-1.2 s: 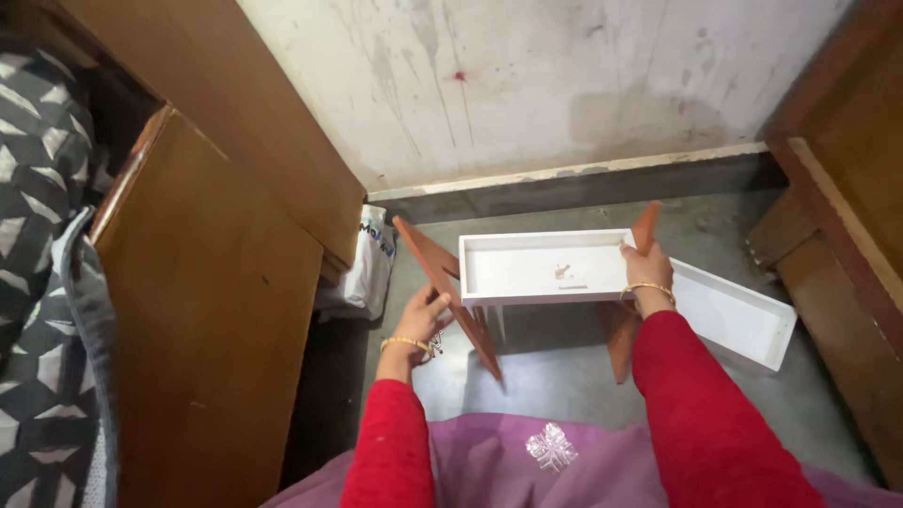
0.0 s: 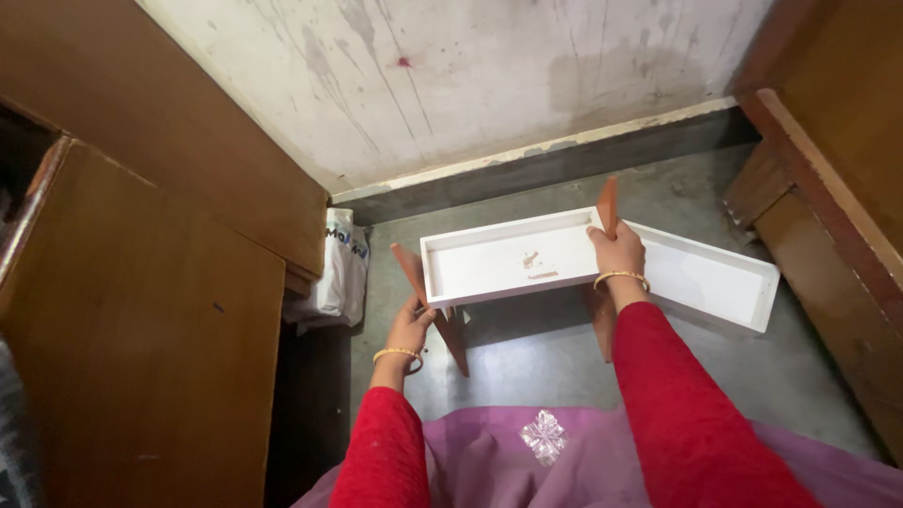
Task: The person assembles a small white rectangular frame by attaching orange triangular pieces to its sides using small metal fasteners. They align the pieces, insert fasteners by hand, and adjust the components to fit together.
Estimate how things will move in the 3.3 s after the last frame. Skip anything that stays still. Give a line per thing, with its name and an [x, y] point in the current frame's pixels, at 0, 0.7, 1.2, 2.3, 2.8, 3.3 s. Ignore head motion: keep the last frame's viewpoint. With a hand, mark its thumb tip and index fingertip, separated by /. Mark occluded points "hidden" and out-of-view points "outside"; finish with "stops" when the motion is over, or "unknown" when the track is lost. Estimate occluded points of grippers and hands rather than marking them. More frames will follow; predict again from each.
white rectangular tray: [511, 257] [513, 261] [515, 244] [526, 277] [498, 304] [517, 306]
orange triangular piece: [427, 303] [425, 303] [416, 204] [462, 248] [459, 234] [472, 216]
orange triangular piece: [604, 275] [595, 281] [559, 302] [459, 305] [452, 308] [452, 308]
left hand: [434, 310]/[432, 288] [431, 298]/[428, 287] [442, 240]/[415, 227] [517, 266]/[497, 242] [504, 270]/[494, 242] [522, 287]/[515, 237]
right hand: [590, 229]/[600, 226] [591, 240]/[601, 232] [588, 253]/[597, 242] [532, 291]/[519, 301] [588, 217]/[580, 220] [564, 240]/[561, 236]

